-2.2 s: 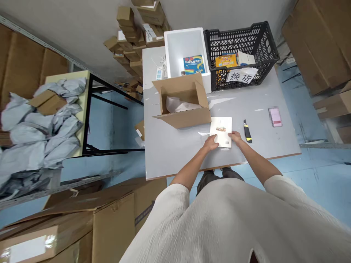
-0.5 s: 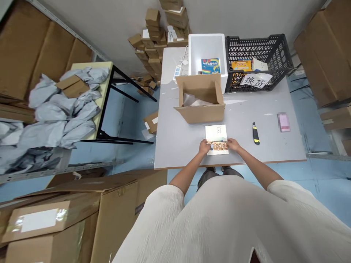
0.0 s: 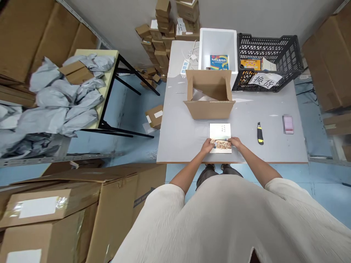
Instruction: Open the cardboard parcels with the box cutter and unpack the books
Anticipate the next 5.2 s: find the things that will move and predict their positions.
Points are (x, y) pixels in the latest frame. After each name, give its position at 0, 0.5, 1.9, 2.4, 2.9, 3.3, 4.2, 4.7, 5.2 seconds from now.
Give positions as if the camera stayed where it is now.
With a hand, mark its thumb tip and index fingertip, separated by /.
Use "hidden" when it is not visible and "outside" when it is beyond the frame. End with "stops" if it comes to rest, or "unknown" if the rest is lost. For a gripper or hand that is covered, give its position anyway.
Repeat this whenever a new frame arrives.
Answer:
white book with illustrated cover: (220, 138) (221, 139) (229, 127) (231, 134) (235, 129) (249, 118) (225, 91) (230, 78) (222, 58)
left hand: (215, 144)/(212, 140) (215, 145)/(212, 141) (234, 128)/(231, 128) (229, 132)/(228, 132) unknown
right hand: (228, 140)/(229, 141) (225, 140)/(227, 140) (235, 138)/(231, 133) (232, 140)/(229, 137) (245, 134)/(245, 132) (260, 124)/(259, 120) (232, 102)/(234, 95) (237, 84)/(240, 87) (233, 67)/(236, 62)

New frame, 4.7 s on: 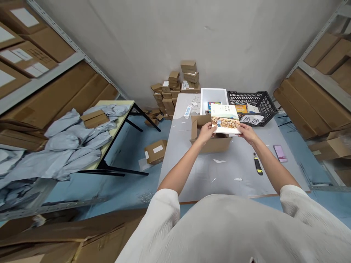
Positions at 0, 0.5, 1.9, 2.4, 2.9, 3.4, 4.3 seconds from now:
white book with illustrated cover: (225, 118) (218, 105) (215, 107) stops
open cardboard box: (211, 136) (211, 136) (209, 136) (199, 136) (162, 139) (154, 160) hidden
left hand: (218, 126)/(216, 126) (210, 111)/(207, 109) (200, 142)/(197, 143) (191, 147)/(181, 152) (144, 162)/(141, 161) (125, 171)/(126, 167) (152, 188)/(151, 180)
right hand: (233, 125)/(235, 127) (228, 112)/(229, 109) (226, 142)/(223, 138) (217, 141)/(214, 135) (175, 149)/(176, 141) (172, 136)/(174, 136) (172, 164)/(173, 163)

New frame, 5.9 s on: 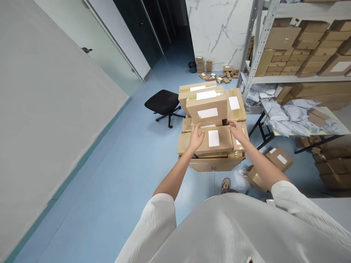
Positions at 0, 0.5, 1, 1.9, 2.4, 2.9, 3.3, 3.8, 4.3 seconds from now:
taped parcel with two white labels: (207, 107) (205, 106) (218, 108) (331, 191) outside outside outside stops
right hand: (228, 126)/(227, 121) (221, 114)/(225, 102) (228, 121)/(237, 110) (342, 227)/outside outside outside outside (283, 176)/(289, 167) (235, 143)/(236, 136)

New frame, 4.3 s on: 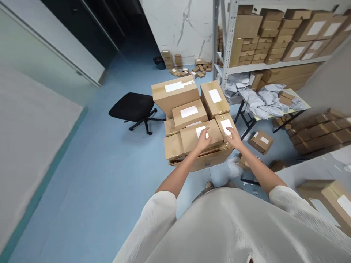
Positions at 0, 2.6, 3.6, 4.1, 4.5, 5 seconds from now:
small taped parcel with white label: (226, 127) (227, 126) (224, 125) (227, 129) (235, 128) (261, 131)
left hand: (210, 138)/(210, 127) (219, 138)/(221, 131) (223, 140)/(225, 132) (228, 144)/(232, 137) (232, 147)/(236, 138) (254, 149)/(258, 141)

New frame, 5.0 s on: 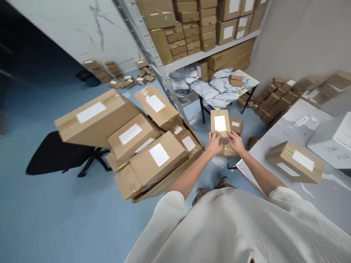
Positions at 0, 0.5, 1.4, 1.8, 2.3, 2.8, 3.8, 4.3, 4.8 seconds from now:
small taped parcel with white label: (220, 123) (263, 137) (280, 148) stops
long flat parcel with square label: (158, 157) (158, 157) (158, 157) (158, 157) (158, 157) (162, 156) (192, 146) (246, 161) (286, 188)
left hand: (220, 144)/(221, 134) (252, 154)/(258, 146) (264, 164)/(273, 157) (258, 155)/(264, 147) (208, 153)/(210, 144) (156, 173)/(152, 164) (182, 161)/(183, 151) (229, 169)/(232, 159) (268, 190)/(269, 180)
right hand: (229, 138)/(225, 131) (263, 154)/(263, 146) (273, 166)/(277, 158) (268, 156)/(267, 149) (217, 149)/(212, 142) (184, 154)/(182, 144) (213, 152)/(212, 139) (258, 174)/(260, 162) (299, 207)/(301, 195)

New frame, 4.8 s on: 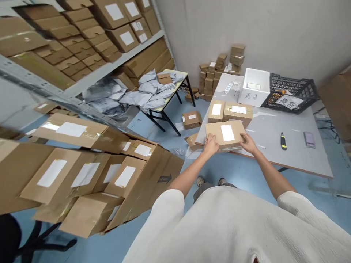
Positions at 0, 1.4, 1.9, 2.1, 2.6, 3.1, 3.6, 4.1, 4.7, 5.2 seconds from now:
small taped parcel with white label: (216, 111) (216, 111) (212, 110) (209, 109) (211, 111) stops
long flat parcel with square label: (226, 134) (245, 122) (246, 123) (246, 123) (246, 123) (246, 123) (245, 122) (243, 124) (239, 125) (238, 126)
left hand: (216, 144)/(216, 137) (230, 126)/(232, 121) (217, 122)/(212, 115) (211, 119)/(207, 114) (204, 118)/(205, 113) (206, 119)/(207, 111) (230, 126)/(232, 119) (233, 130)/(237, 123) (226, 121)/(229, 120) (241, 128)/(236, 120)
right hand: (239, 142)/(240, 134) (249, 130)/(246, 125) (225, 123)/(222, 119) (218, 123)/(216, 118) (214, 128)/(214, 122) (219, 125)/(218, 122) (241, 122)/(240, 118) (248, 118)/(248, 113) (248, 122)/(250, 121) (248, 116)/(247, 111)

